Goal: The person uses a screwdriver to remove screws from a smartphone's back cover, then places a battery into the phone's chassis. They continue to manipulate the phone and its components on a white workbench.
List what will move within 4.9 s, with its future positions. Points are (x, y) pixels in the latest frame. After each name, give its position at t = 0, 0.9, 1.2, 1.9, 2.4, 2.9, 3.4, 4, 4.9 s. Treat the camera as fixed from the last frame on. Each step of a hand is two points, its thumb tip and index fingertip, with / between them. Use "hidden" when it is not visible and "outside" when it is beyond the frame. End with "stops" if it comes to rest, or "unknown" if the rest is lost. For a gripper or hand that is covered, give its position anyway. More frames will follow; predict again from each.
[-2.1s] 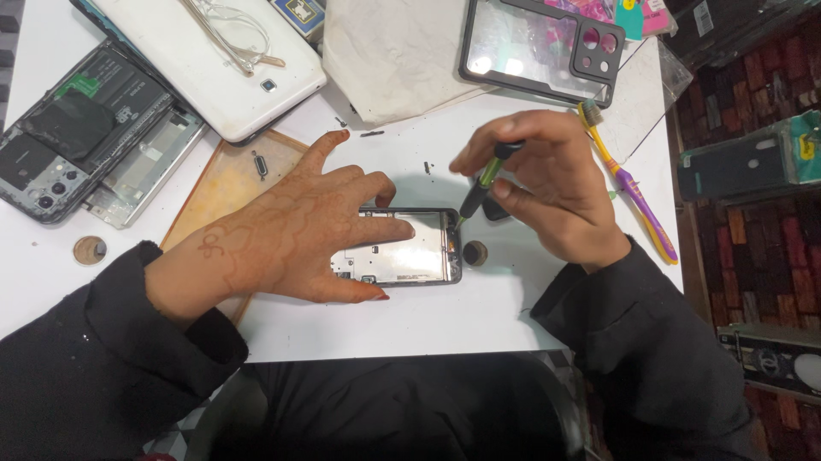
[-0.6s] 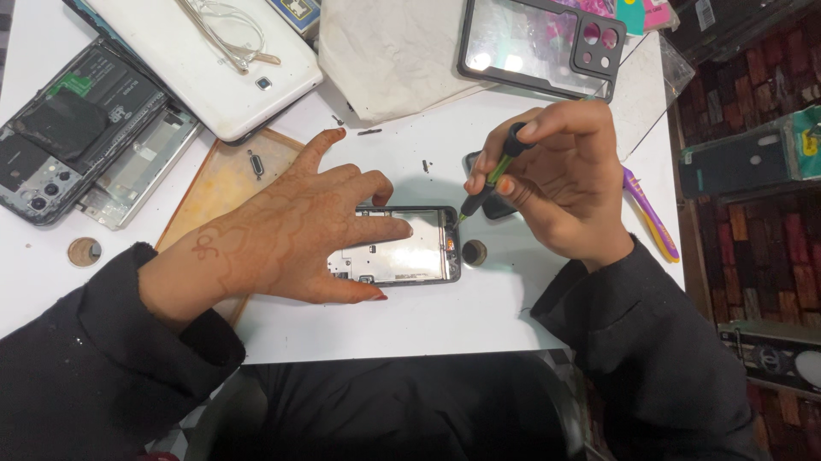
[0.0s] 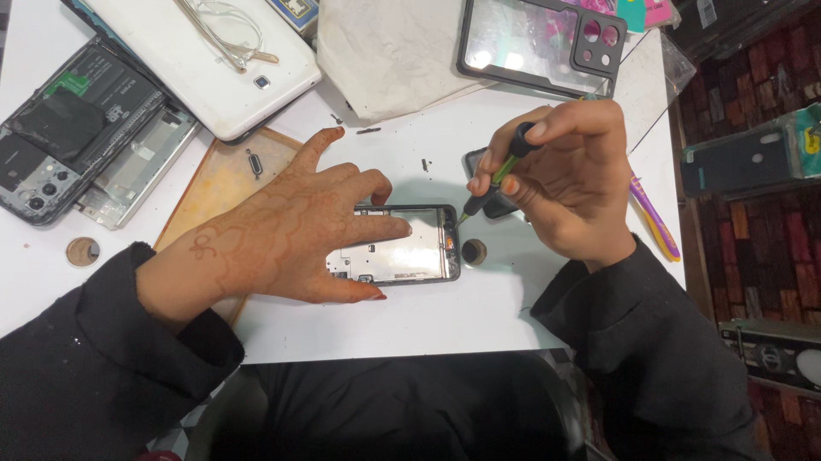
green and black screwdriver: (496, 175) (486, 183) (484, 179) (483, 177) (475, 178) (478, 180) (483, 180) (472, 186) (470, 190)
left hand: (378, 300)/(406, 237) (376, 302)/(404, 241) (383, 307)/(415, 204) (422, 262)/(424, 186) (385, 158)/(393, 144) (408, 295)/(433, 242) (407, 294)/(427, 238) (406, 294)/(425, 246) (404, 300)/(427, 252)
right hand: (495, 179)/(536, 143) (493, 181)/(521, 144) (493, 184)/(514, 146) (490, 179)/(514, 141) (468, 197)/(503, 144) (484, 188)/(505, 144) (487, 183)/(512, 143) (479, 200)/(494, 156) (466, 210)/(486, 167)

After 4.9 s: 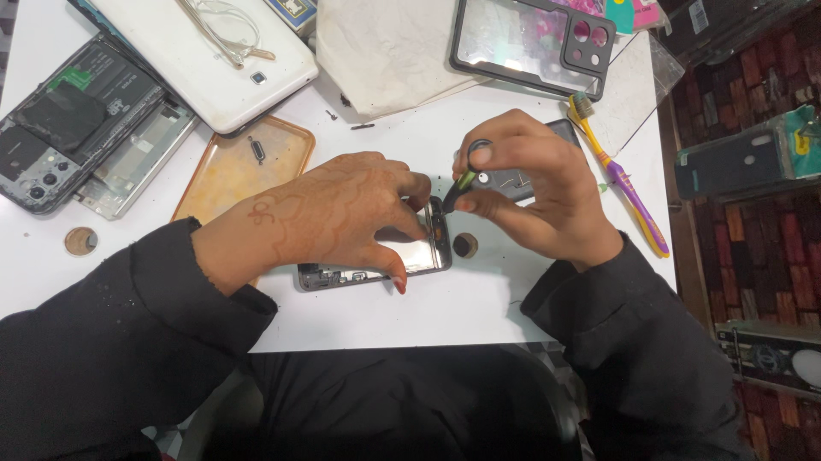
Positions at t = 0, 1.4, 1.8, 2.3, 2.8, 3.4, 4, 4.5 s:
left hand: (400, 292)/(423, 246) (423, 244)/(427, 231) (425, 248)/(435, 232) (428, 245)/(438, 229) (424, 245)/(434, 233) (405, 281)/(432, 231) (407, 294)/(441, 237) (405, 282)/(437, 238)
right hand: (460, 203)/(477, 158) (464, 191)/(494, 139) (465, 193)/(494, 145) (468, 191)/(500, 140) (457, 208)/(494, 157) (459, 219)/(495, 157) (460, 218)/(498, 159) (461, 207)/(497, 150)

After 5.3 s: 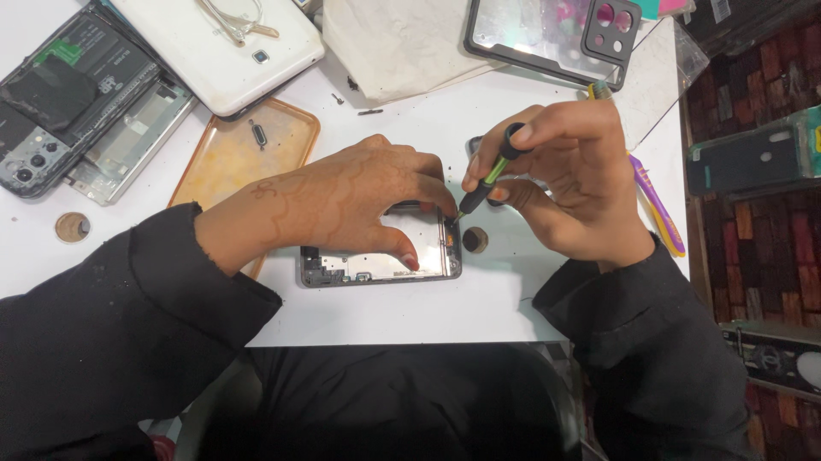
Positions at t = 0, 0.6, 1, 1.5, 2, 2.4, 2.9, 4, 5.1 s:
green and black screwdriver: (489, 178) (494, 175) (494, 175) (494, 175) (492, 183) (480, 183) (486, 184) (517, 122) (475, 134)
opened phone chassis with silver plate: (381, 246) (381, 246) (381, 246) (381, 246) (381, 246) (381, 246) (381, 246) (365, 173) (322, 100)
left hand: (411, 272)/(445, 223) (412, 273)/(446, 225) (412, 272)/(444, 226) (411, 271)/(445, 225) (414, 274)/(451, 225) (412, 271)/(443, 226) (416, 274)/(448, 218) (384, 219)/(420, 114) (338, 94)/(406, 32)
right hand: (495, 178)/(526, 131) (502, 180)/(532, 130) (502, 180)/(532, 131) (503, 182)/(534, 131) (495, 196)/(524, 148) (470, 201)/(511, 145) (480, 194)/(513, 142) (494, 134)/(596, 111) (467, 140)/(532, 159)

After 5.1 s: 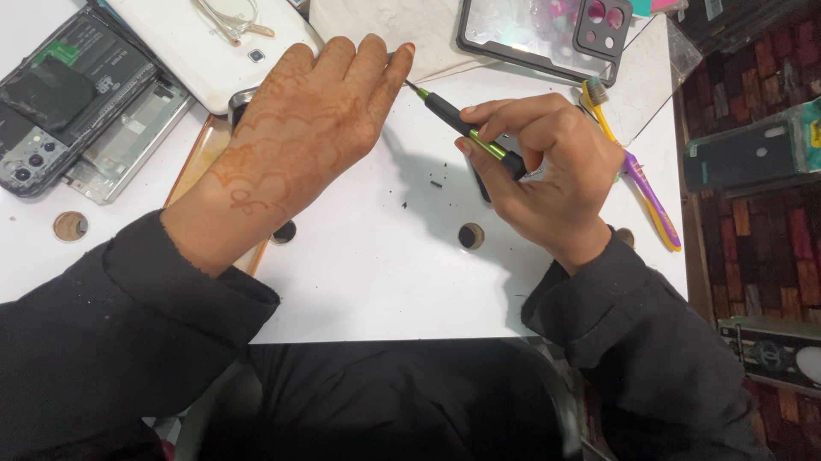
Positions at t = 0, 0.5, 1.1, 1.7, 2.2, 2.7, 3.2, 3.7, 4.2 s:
green and black screwdriver: (468, 131) (469, 140) (478, 153) (478, 156) (495, 140) (488, 146) (487, 151) (486, 153) (559, 129)
opened phone chassis with silver plate: (318, 97) (318, 103) (312, 101) (306, 103) (306, 103) (300, 95) (304, 103) (317, 112) (313, 102)
left hand: (334, 92)/(400, 30) (336, 97)/(405, 45) (363, 115)/(418, 89) (393, 120)/(397, 96) (383, 124)/(408, 104) (367, 127)/(361, 118) (368, 132)/(376, 121) (365, 129)/(404, 105) (366, 101)/(409, 72)
right hand: (461, 137)/(525, 155) (464, 146)/(524, 166) (467, 154)/(522, 166) (465, 154)/(517, 159) (476, 137)/(542, 118) (470, 143)/(528, 124) (466, 146)/(522, 132) (465, 152)/(519, 132) (542, 125)/(609, 100)

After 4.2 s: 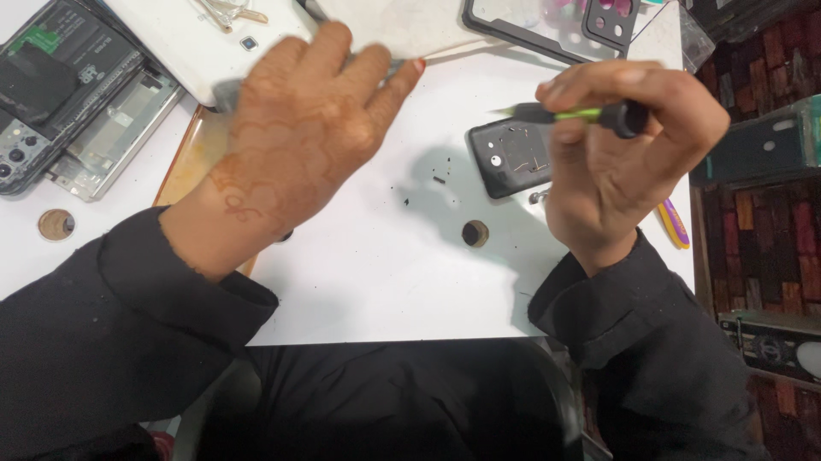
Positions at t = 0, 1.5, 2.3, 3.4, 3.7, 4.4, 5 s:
green and black screwdriver: (568, 115) (524, 79) (496, 159) (521, 136) (618, 66) (499, 132) (491, 132)
opened phone chassis with silver plate: (308, 87) (397, 249) (375, 265) (383, 243) (376, 238) stops
black phone back cover: (529, 152) (529, 152) (509, 192) (499, 202) stops
left hand: (364, 87)/(409, 55) (426, 202)/(452, 198) (369, 319)/(430, 213) (385, 294)/(430, 193) (389, 306)/(431, 197) (394, 301)/(433, 185) (404, 292)/(439, 197)
right hand: (550, 111)/(622, 84) (506, 75)/(515, 83) (495, 187)/(478, 156) (512, 157)/(489, 134) (561, 82)/outside (476, 179)/(532, 63) (477, 178)/(520, 61)

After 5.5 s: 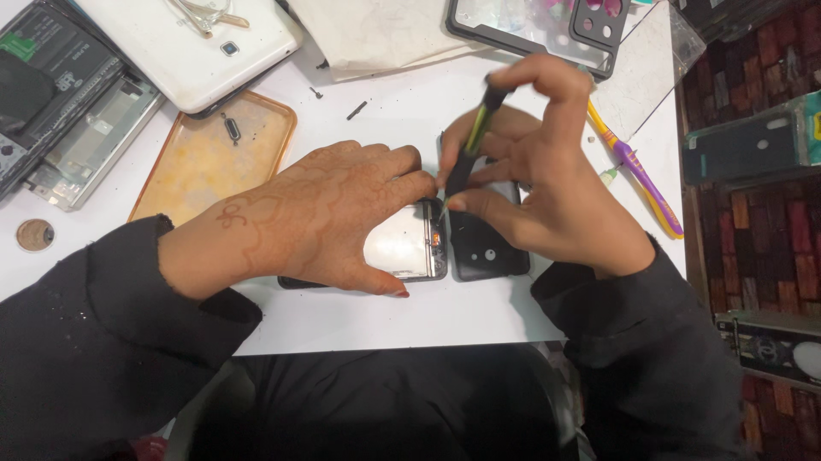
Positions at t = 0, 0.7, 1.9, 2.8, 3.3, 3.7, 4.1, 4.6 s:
green and black screwdriver: (471, 145) (467, 191) (490, 175) (485, 184) (480, 186) (477, 181) (475, 172) (475, 173)
left hand: (398, 299)/(431, 196) (403, 300)/(433, 199) (398, 302)/(434, 217) (401, 303)/(436, 212) stops
right hand: (462, 196)/(494, 92) (453, 230)/(496, 166) (483, 185)/(518, 137) (478, 202)/(522, 151) (460, 224)/(517, 141) (460, 208)/(508, 142) stops

